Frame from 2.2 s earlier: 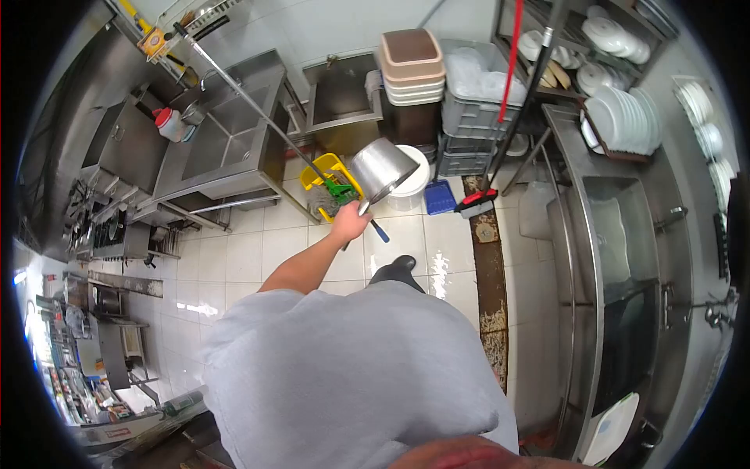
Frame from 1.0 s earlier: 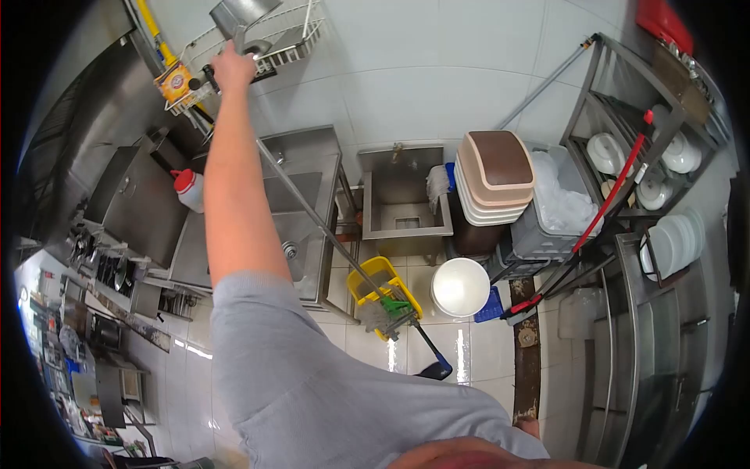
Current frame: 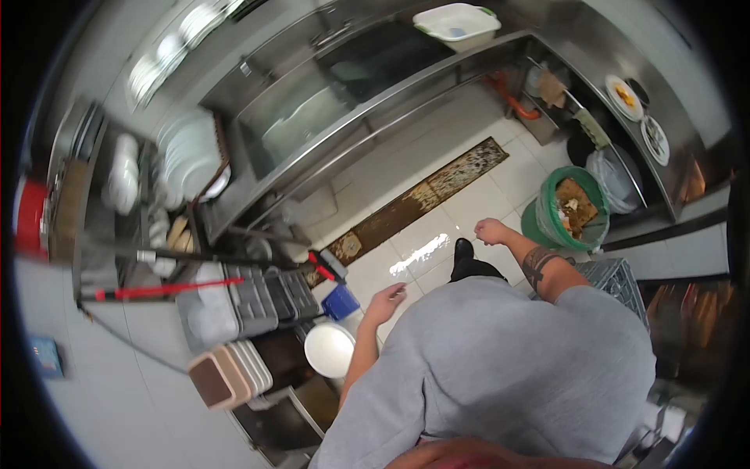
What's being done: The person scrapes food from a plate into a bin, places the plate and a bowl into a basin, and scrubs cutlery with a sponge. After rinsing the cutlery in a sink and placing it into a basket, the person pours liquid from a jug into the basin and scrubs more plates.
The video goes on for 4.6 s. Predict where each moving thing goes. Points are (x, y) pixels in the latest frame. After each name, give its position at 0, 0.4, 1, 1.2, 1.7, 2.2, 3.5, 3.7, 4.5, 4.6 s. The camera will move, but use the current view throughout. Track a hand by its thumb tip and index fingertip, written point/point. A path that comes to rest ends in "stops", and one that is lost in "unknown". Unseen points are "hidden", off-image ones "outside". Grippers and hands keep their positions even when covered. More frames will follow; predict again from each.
square white bowl with orange sauce: (625, 96) (625, 96) (625, 96) (625, 96) (622, 93) (638, 92) (580, 35) outside (434, 36) (438, 33)
left hand: (401, 292)/(400, 281) (372, 255)/(371, 260) (422, 130)/(426, 132) (490, 71)/(490, 75) (579, 67)/(580, 71) (630, 88)/(632, 91) (567, 34)/(571, 25) (508, 0)/outside (445, 46)/(445, 49) (446, 39)/(446, 42)
right hand: (479, 233)/(477, 233) (553, 229)/(552, 234) (572, 129)/(569, 129) (610, 118)/(608, 119) (632, 100)/(634, 107) (650, 103)/(653, 105) (591, 218)/(590, 222) (609, 198)/(608, 204) (624, 107)/(625, 110) (629, 108)/(632, 112)

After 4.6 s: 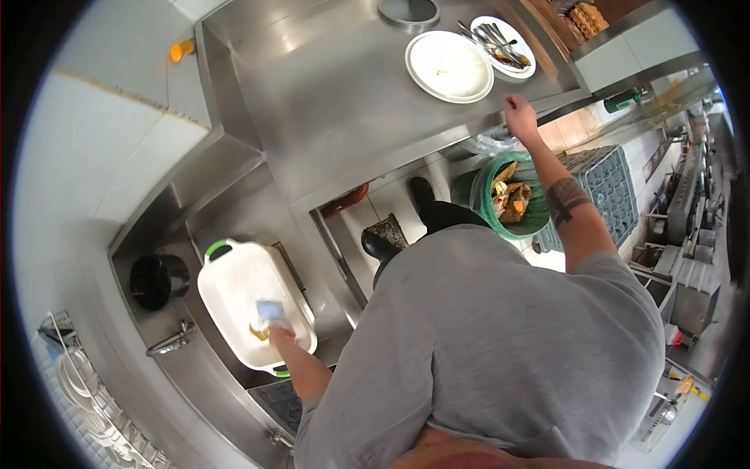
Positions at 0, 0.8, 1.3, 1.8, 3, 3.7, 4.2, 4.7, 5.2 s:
square white bowl with orange sauce: (260, 329) hidden hidden (258, 334) (269, 205) (261, 211) stops
stack of round white plates: (449, 67) (449, 67) (449, 67) (449, 67) (449, 67) (443, 65) (440, 70) (356, 100) (338, 100)
left hand: (270, 320)/(274, 318) (276, 319)/(268, 322) (277, 321)/(279, 319) (272, 342)/(272, 338) (252, 276)/(244, 272) (257, 269)/(242, 268) (272, 282)/(258, 285) (349, 126)/(323, 127) (349, 147)/(325, 144)
right hand: (505, 99)/(506, 93) (482, 64)/(489, 56) (296, 215)/(294, 212) (266, 275)/(272, 275) (261, 195)/(262, 201) (423, 74)/(425, 60) (469, 83)/(468, 69) (428, 72)/(427, 65) (496, 50)/(501, 19)

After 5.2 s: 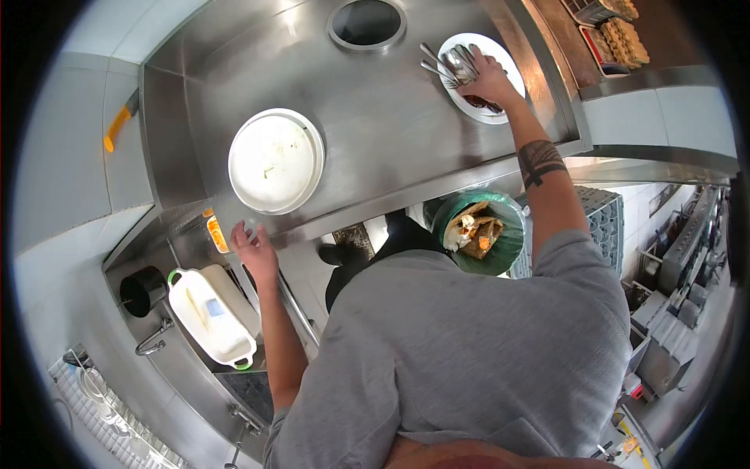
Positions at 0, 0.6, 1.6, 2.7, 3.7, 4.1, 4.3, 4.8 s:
bunch of metal cutlery: (463, 68) (464, 60) (219, 330) (226, 319) (228, 321) (227, 316) (229, 321) (236, 309)
light blue sponge: (214, 307) (214, 307) (214, 307) (214, 307) (214, 307) (214, 307) (214, 307) (196, 302)
left hand: (260, 224)/(242, 218) (267, 248)/(254, 242) (211, 324)/(216, 320) (214, 319)/(213, 314) (219, 329)/(218, 327) (226, 335)/(225, 335) (217, 321)/(218, 317) (224, 310)/(228, 306)
right hand: (461, 87)/(477, 43) (474, 71)/(469, 59) (212, 340)/(213, 338) (205, 303)/(207, 301) (206, 317)/(206, 313) (201, 302)/(201, 301) (198, 303)/(199, 304) (199, 311)/(196, 310)

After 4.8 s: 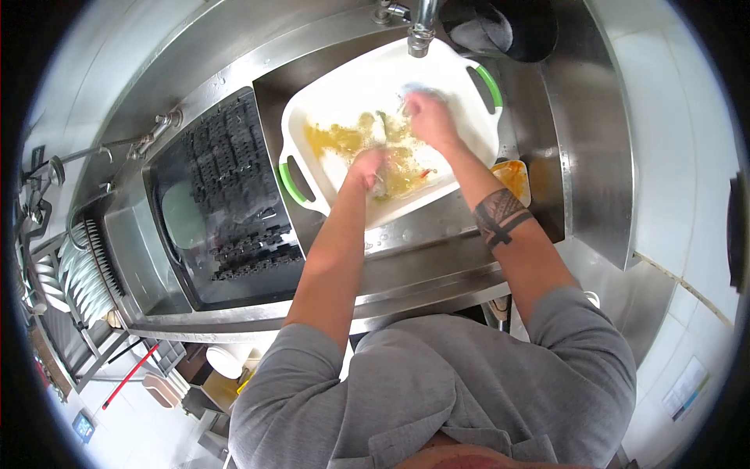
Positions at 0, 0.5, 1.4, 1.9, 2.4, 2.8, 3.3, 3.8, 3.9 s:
bunch of metal cutlery: (379, 150) (383, 139) (387, 155) (399, 152) (394, 157) (395, 167) (376, 156) (387, 149) (386, 151)
light blue sponge: (417, 94) (405, 117) (414, 128) (419, 124) (412, 126) (416, 135) stops
left hand: (392, 145)/(394, 148) (398, 136)/(399, 133) (407, 153)/(410, 159) (409, 157)/(405, 161) (410, 153)/(414, 162) (416, 170)/(417, 176) (380, 159)/(381, 164) (401, 155)/(401, 155) (400, 158)/(399, 158)
right hand: (408, 107)/(407, 95) (406, 124)/(411, 108) (408, 107)/(404, 106) (416, 104)/(424, 109) (411, 112)/(411, 105) (410, 111)/(409, 108) (394, 129)/(402, 125) (411, 117)/(414, 107) (407, 123)/(410, 110)

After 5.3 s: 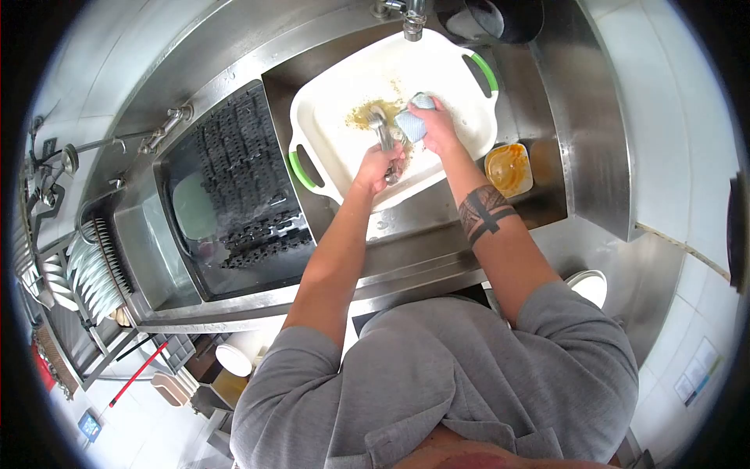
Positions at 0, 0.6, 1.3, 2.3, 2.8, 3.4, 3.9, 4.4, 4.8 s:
bunch of metal cutlery: (384, 141) (381, 138) (380, 126) (372, 138) (382, 145) (376, 140) (390, 138) (402, 141) (407, 139)
light blue sponge: (414, 118) (425, 116) (421, 98) (415, 115) (417, 110) (397, 120) (404, 95) stops
left hand: (400, 143)/(400, 144) (399, 146)/(392, 143) (396, 143)/(393, 140) (386, 139)/(388, 154) (394, 148)/(394, 159) (390, 137)/(397, 141) (404, 143)/(407, 151) (413, 162)/(412, 153) (417, 156)/(412, 157)
right hand: (410, 102)/(418, 94) (422, 99)/(434, 95) (423, 100)/(423, 94) (409, 120)/(405, 107) (416, 115)/(405, 104) (394, 116)/(399, 105) (405, 86)/(401, 85) (415, 111)/(414, 101) (409, 103)/(414, 89)

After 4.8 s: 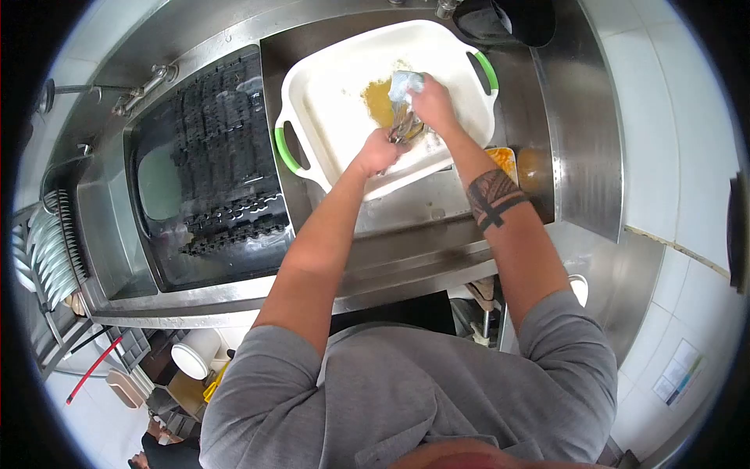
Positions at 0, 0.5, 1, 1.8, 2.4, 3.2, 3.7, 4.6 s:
bunch of metal cutlery: (401, 127) (383, 141) (377, 104) (373, 108) (379, 113) (380, 119) (382, 115) (369, 115)
light blue sponge: (405, 87) (403, 100) (407, 104) (404, 101) (423, 87) (393, 113) (392, 101) (405, 100)
left hand: (410, 146)/(404, 146) (389, 144)/(384, 138) (395, 127)/(389, 118) (392, 119)/(390, 118) (394, 123)/(392, 126) (402, 136)/(397, 139) (401, 127)/(396, 133) (390, 121)/(392, 124)
right hand: (407, 92)/(413, 79) (395, 97)/(399, 94) (396, 95)/(397, 92) (413, 82)/(408, 84) (416, 85)/(426, 75) (389, 97)/(383, 86) (391, 87)/(388, 76) (406, 94)/(406, 86)

